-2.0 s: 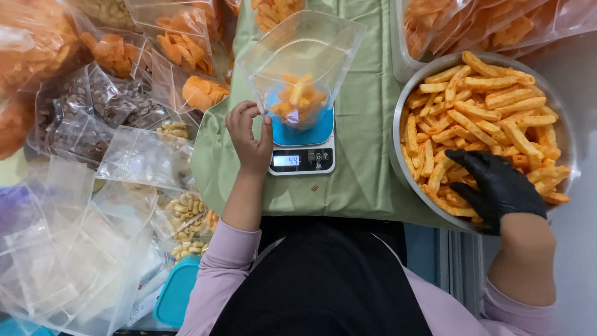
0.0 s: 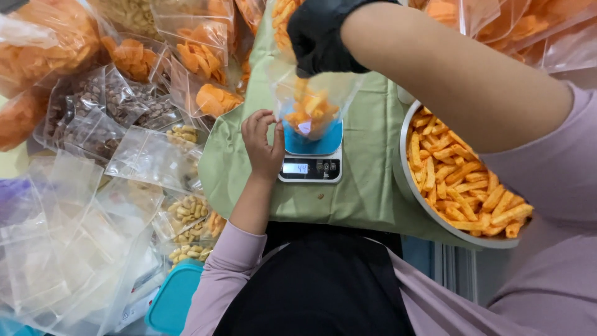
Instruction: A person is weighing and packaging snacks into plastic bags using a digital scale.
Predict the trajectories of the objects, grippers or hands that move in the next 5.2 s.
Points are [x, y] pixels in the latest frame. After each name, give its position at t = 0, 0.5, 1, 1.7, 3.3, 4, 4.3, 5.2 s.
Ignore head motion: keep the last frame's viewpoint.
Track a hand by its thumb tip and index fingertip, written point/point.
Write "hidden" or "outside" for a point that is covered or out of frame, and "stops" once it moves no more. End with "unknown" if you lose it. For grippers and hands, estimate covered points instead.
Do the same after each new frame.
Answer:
left hand: [278, 123]/[278, 122] [280, 123]/[280, 125] [282, 127]/[281, 126] [274, 130]/[275, 125] [278, 120]/[280, 121] [280, 123]/[280, 124] [276, 128]/[277, 124] [257, 129]/[218, 120]

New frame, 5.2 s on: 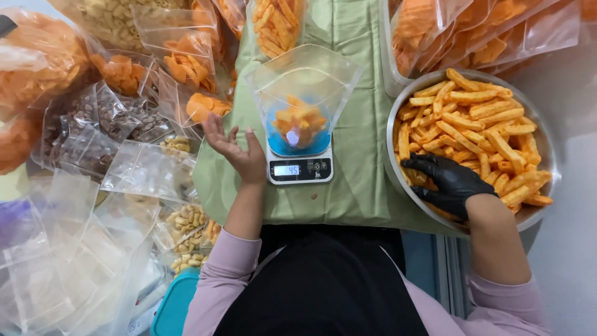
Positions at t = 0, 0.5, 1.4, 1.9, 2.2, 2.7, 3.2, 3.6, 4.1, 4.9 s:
left hand: [246, 129]/[206, 122] [241, 126]/[213, 115] [239, 129]/[211, 115] [240, 129]/[215, 115] [239, 129]/[217, 115] [240, 129]/[223, 115] [241, 127]/[226, 116] [241, 127]/[236, 120] [236, 128]/[207, 118] [240, 127]/[218, 115]

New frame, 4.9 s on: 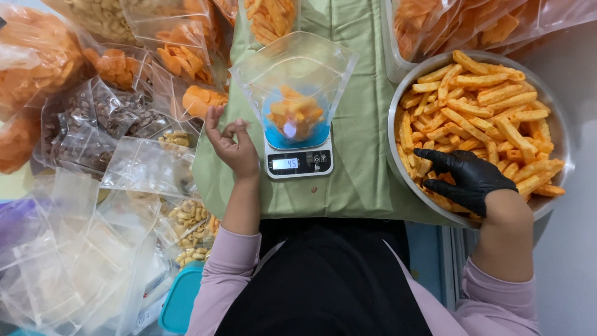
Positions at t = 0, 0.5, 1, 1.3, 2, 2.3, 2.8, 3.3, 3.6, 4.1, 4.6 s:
left hand: [236, 121]/[212, 109] [237, 120]/[215, 109] [237, 121]/[214, 109] [237, 121]/[213, 109] [237, 121]/[216, 109] [236, 123]/[212, 109] [230, 124]/[232, 112] [237, 124]/[215, 106] [234, 123]/[207, 110] [261, 143]/[256, 127] [267, 144]/[262, 130]
right hand: [428, 183]/[416, 151] [429, 179]/[418, 149] [429, 178]/[419, 148] [430, 178]/[420, 148] [432, 172]/[425, 146] [433, 172]/[425, 147] [434, 172]/[425, 146] [434, 172]/[426, 147] [433, 172]/[425, 147] [467, 146]/[472, 120] [314, 36]/[303, 6]

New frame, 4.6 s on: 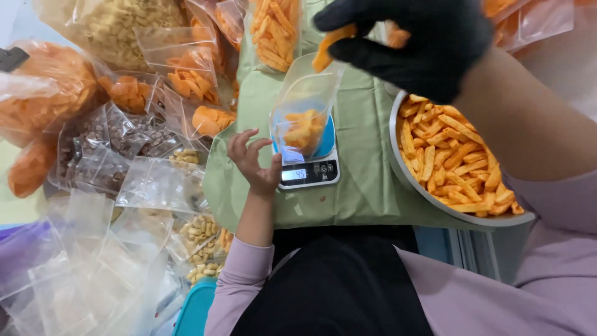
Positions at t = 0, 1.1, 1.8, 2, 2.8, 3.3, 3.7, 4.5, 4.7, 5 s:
curved orange snack stick: [330, 45] [303, 101] stops
long yellow-orange snack stick: hidden hidden hidden [416, 155] [417, 157] [422, 152] [424, 151] [429, 143] stops
left hand: [277, 155]/[271, 143] [259, 144]/[259, 135] [254, 143]/[259, 135] [254, 143]/[258, 134] [253, 143]/[258, 134] [253, 143]/[257, 134] [253, 143]/[254, 133] [257, 141]/[260, 137] stops
right hand: [322, 55]/[312, 31] [427, 176]/[413, 155] [422, 179]/[405, 156] [424, 165]/[415, 147] [430, 166]/[419, 151] [432, 161]/[424, 143] [432, 159]/[425, 146] [440, 150]/[430, 139] [437, 153]/[430, 137] [437, 154]/[432, 139]

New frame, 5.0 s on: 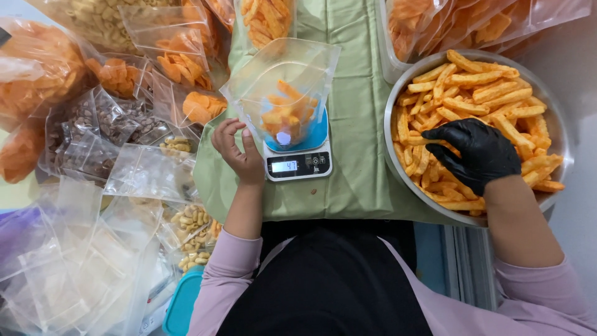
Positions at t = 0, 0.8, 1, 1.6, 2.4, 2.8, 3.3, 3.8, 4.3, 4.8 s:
long yellow-orange snack stick: [425, 141] [426, 141] [426, 141] [426, 142] [446, 117] [351, 38] [268, 73] hidden hidden hidden
right hand: [431, 148]/[427, 132] [432, 149]/[427, 134] [432, 149]/[426, 134] [432, 150]/[426, 134] [459, 131]/[457, 112] [364, 45]/[363, 19] [278, 61]/[266, 52] unknown

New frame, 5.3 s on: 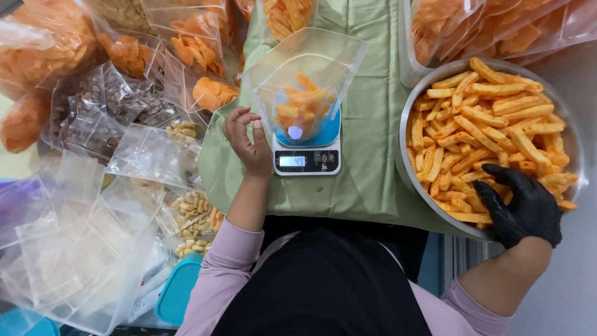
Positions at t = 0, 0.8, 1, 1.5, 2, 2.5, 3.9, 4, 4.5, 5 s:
right hand: [479, 185]/[490, 167] [480, 186]/[491, 168] [479, 185]/[490, 168] [479, 186]/[491, 168] [480, 186]/[489, 167] [471, 190]/[483, 166] [460, 183]/[478, 143] [468, 183]/[478, 145] [471, 184]/[476, 154] [491, 181]/[494, 172]

